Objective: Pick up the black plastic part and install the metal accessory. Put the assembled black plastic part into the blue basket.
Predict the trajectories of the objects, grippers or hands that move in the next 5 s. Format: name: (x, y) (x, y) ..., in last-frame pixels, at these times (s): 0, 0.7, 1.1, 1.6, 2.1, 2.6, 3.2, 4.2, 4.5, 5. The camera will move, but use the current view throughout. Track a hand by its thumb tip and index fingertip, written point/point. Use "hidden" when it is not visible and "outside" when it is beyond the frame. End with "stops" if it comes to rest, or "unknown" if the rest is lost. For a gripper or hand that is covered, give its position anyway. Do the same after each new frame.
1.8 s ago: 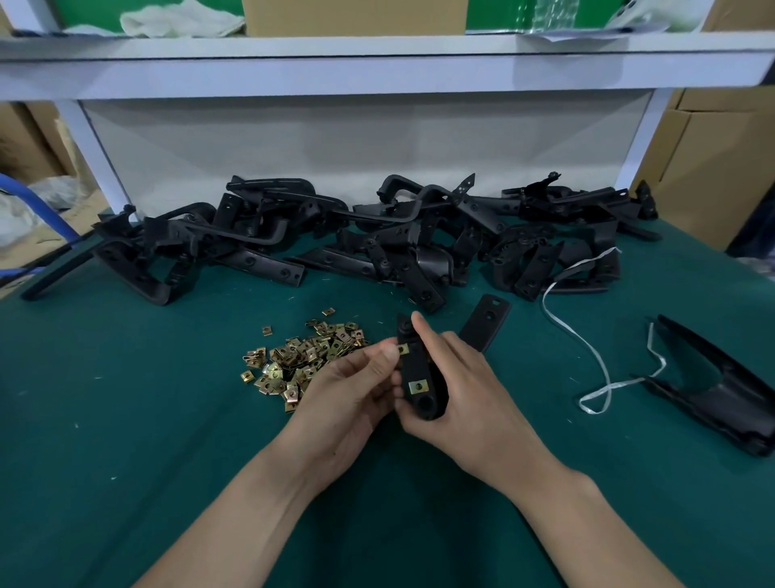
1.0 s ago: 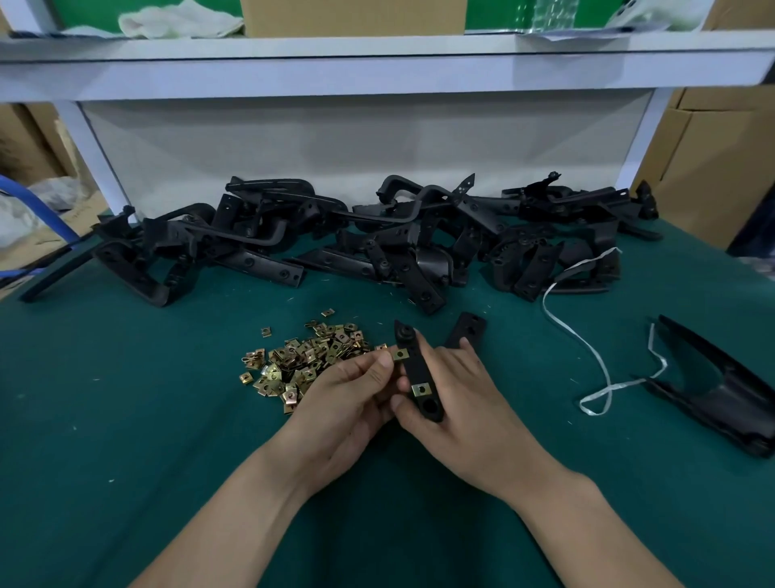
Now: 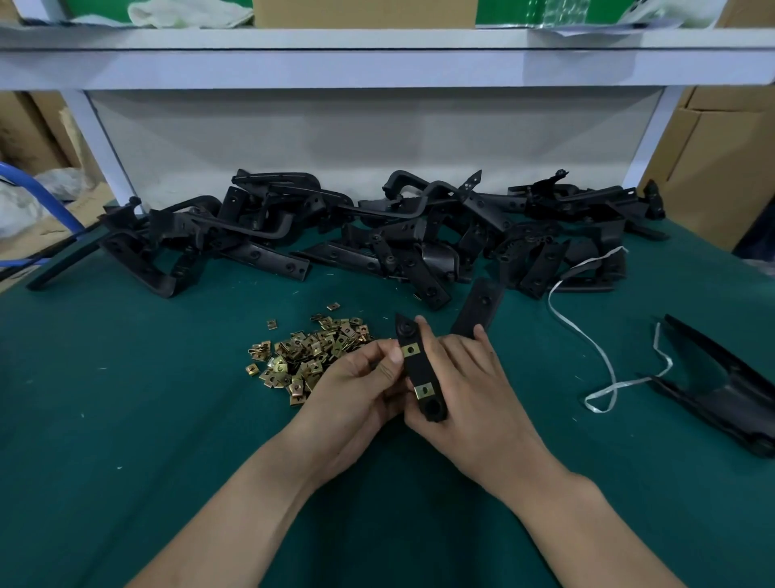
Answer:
black plastic bracket: (423, 369) (419, 362) (420, 363) (424, 361) (427, 361) (424, 360) (432, 362) (567, 445) outside hidden
left hand: (402, 351)/(420, 349) (394, 343)/(419, 335) (392, 340)/(417, 338) (399, 342)/(421, 341) (404, 345)/(423, 341) (404, 343)/(422, 338) (399, 341)/(429, 351) (535, 400)/(550, 448) outside outside
right hand: (405, 398)/(413, 319) (401, 392)/(418, 308) (406, 391)/(419, 310) (398, 378)/(421, 316) (408, 370)/(421, 325) (408, 371)/(416, 334) (412, 378)/(422, 328) (535, 489)/(551, 411) outside outside

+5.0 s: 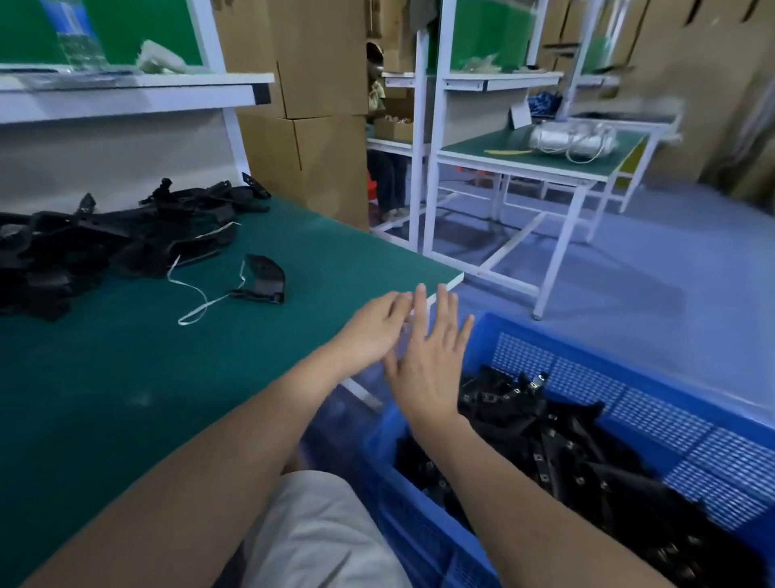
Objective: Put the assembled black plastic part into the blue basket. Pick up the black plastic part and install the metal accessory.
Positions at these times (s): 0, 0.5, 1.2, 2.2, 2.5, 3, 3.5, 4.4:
black plastic bracket: (18, 294) (18, 294) (18, 294) (23, 294) (12, 280) outside (24, 231) outside
left hand: (408, 294)/(416, 313) (66, 381)/(22, 365) outside outside outside outside outside outside
right hand: (390, 337)/(422, 290) (120, 369)/(132, 320) outside (31, 306)/(50, 278) (42, 292)/(43, 279) (88, 263)/(62, 256) (46, 293)/(13, 284) outside

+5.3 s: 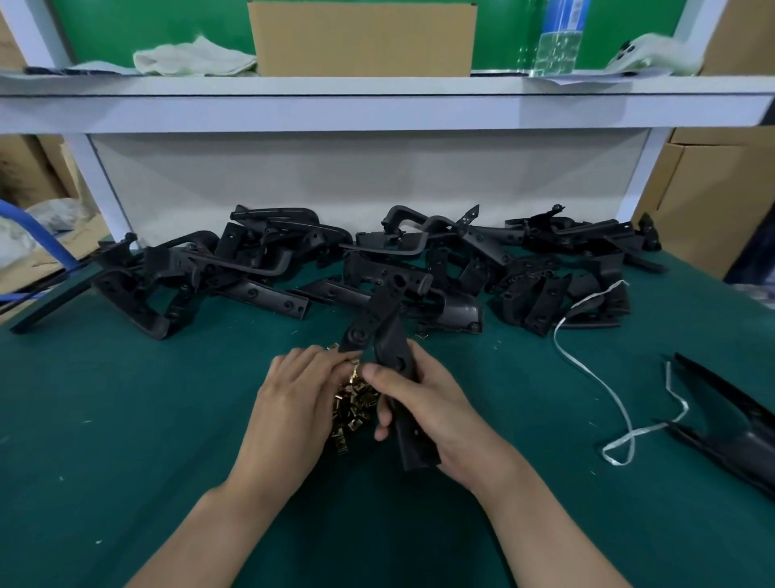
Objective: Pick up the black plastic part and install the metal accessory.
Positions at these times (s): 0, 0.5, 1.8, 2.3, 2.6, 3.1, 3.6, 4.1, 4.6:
black plastic bracket: (394, 352) (407, 344) (405, 344) (409, 346) (400, 348) (408, 346) (422, 339) (440, 343) (499, 406)
brass metal clip: hidden hidden hidden hidden hidden hidden hidden (357, 361) (372, 402)
brass metal clip: hidden hidden hidden hidden hidden (374, 358) (387, 349) (408, 356) (415, 459)
left hand: (344, 366)/(354, 361) (371, 367)/(378, 353) (363, 369)/(378, 361) (370, 370)/(358, 364) (355, 362)/(357, 358) (371, 364)/(365, 357) (375, 372)/(364, 364) (362, 369)/(359, 358) (358, 405)/(372, 399)
right hand: (358, 373)/(368, 365) (376, 362)/(379, 356) (378, 367)/(381, 361) (379, 362)/(372, 352) (371, 367)/(366, 361) (380, 362)/(376, 356) (392, 354)/(390, 351) (414, 355)/(408, 354) (492, 384)/(473, 380)

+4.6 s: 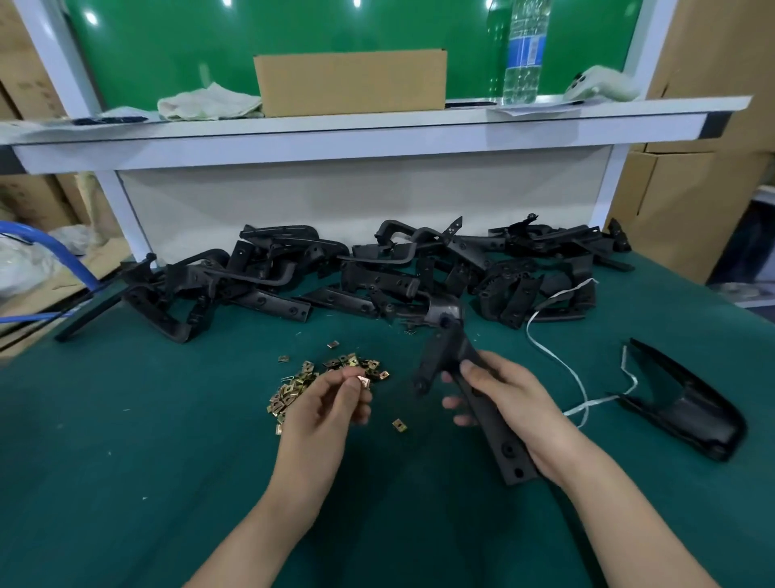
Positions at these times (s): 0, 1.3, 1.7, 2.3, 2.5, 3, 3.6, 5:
black plastic bracket: (470, 382) (463, 415) (464, 418) (459, 420) (454, 423) (445, 429) (440, 430) (434, 405)
brass metal clip: (363, 381) (380, 385) (376, 380) (379, 376) (378, 377) (392, 388) stops
left hand: (351, 384)/(363, 378) (374, 396)/(379, 376) (369, 387)/(379, 371) (370, 389)/(378, 371) (376, 392)/(379, 374) (386, 399)/(390, 385) (385, 398)/(395, 384) (421, 408)/(417, 397)
right hand: (462, 364)/(448, 362) (450, 398)/(426, 389) (450, 397)/(426, 389) (437, 380)/(418, 394) (426, 379)/(412, 391) (418, 404)/(408, 392) (412, 413)/(403, 400) (412, 404)/(407, 381)

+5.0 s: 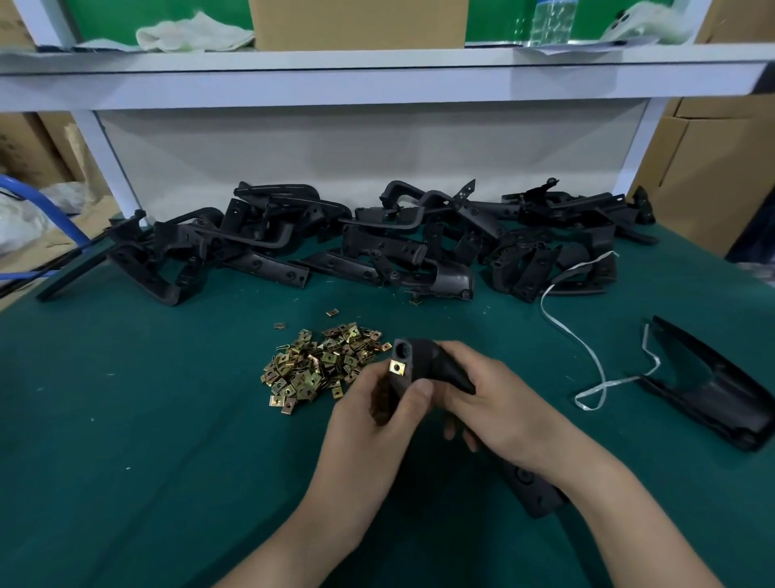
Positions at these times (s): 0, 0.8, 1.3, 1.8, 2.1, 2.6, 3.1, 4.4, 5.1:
black plastic bracket: (442, 382) (432, 383) (430, 380) (456, 373) (657, 437) outside outside (575, 486) (576, 489)
brass metal clip: (397, 367) (388, 379) (389, 378) (417, 358) (665, 376) hidden hidden (577, 447) (578, 445)
brass metal clip: (401, 400) (401, 400) (401, 400) (401, 400) (401, 400) (401, 400) hidden (498, 445) (506, 454)
left hand: (428, 385)/(423, 373) (415, 381)/(408, 414) (415, 384)/(412, 408) (440, 379)/(437, 379) (624, 429)/(662, 413) outside (414, 404)/(396, 378) (480, 437)/(499, 427) (490, 433)/(504, 481)
right hand: (418, 380)/(412, 355) (417, 390)/(398, 364) (413, 390)/(398, 364) (442, 373)/(429, 351) (754, 347)/(723, 294) outside outside (616, 434)/(591, 466) (619, 434)/(591, 469)

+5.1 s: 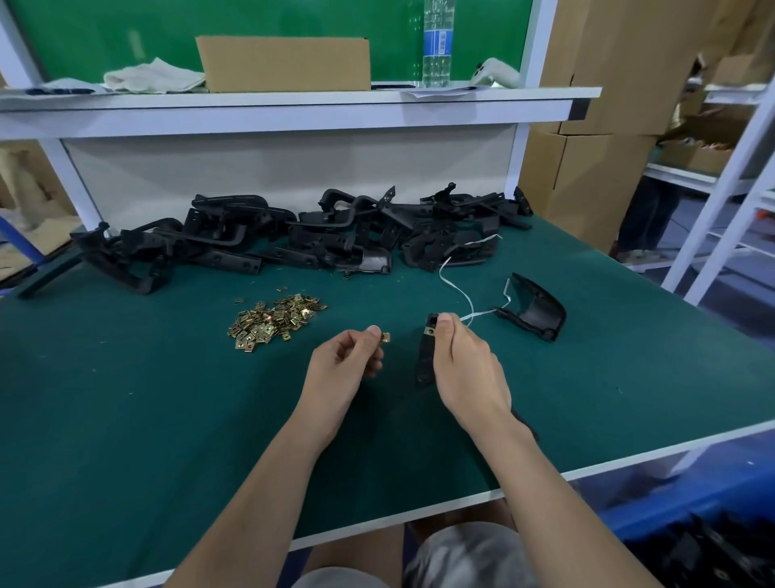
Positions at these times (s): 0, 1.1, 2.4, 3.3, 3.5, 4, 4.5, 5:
black plastic bracket: (430, 356) (427, 356) (412, 325) (405, 331) (410, 328) (437, 343) (384, 300) (397, 303)
brass metal clip: (430, 331) (427, 331) (423, 304) (413, 310) (418, 307) (405, 325) (393, 341) hidden
brass metal clip: (385, 337) (410, 360) (398, 327) (396, 341) (401, 337) (381, 338) (363, 338) (388, 352)
left hand: (376, 326)/(383, 350) (405, 348)/(409, 367) (416, 351)/(400, 322) (409, 357)/(393, 346) (411, 356)/(398, 339) (377, 327)/(372, 297) (342, 325)/(347, 334) (383, 348)/(392, 318)
right hand: (449, 319)/(439, 345) (447, 316)/(432, 340) (445, 289)/(433, 298) (432, 297)/(425, 295) (440, 291)/(423, 300) (408, 324)/(396, 356) (415, 336)/(401, 333) (411, 349)/(409, 340)

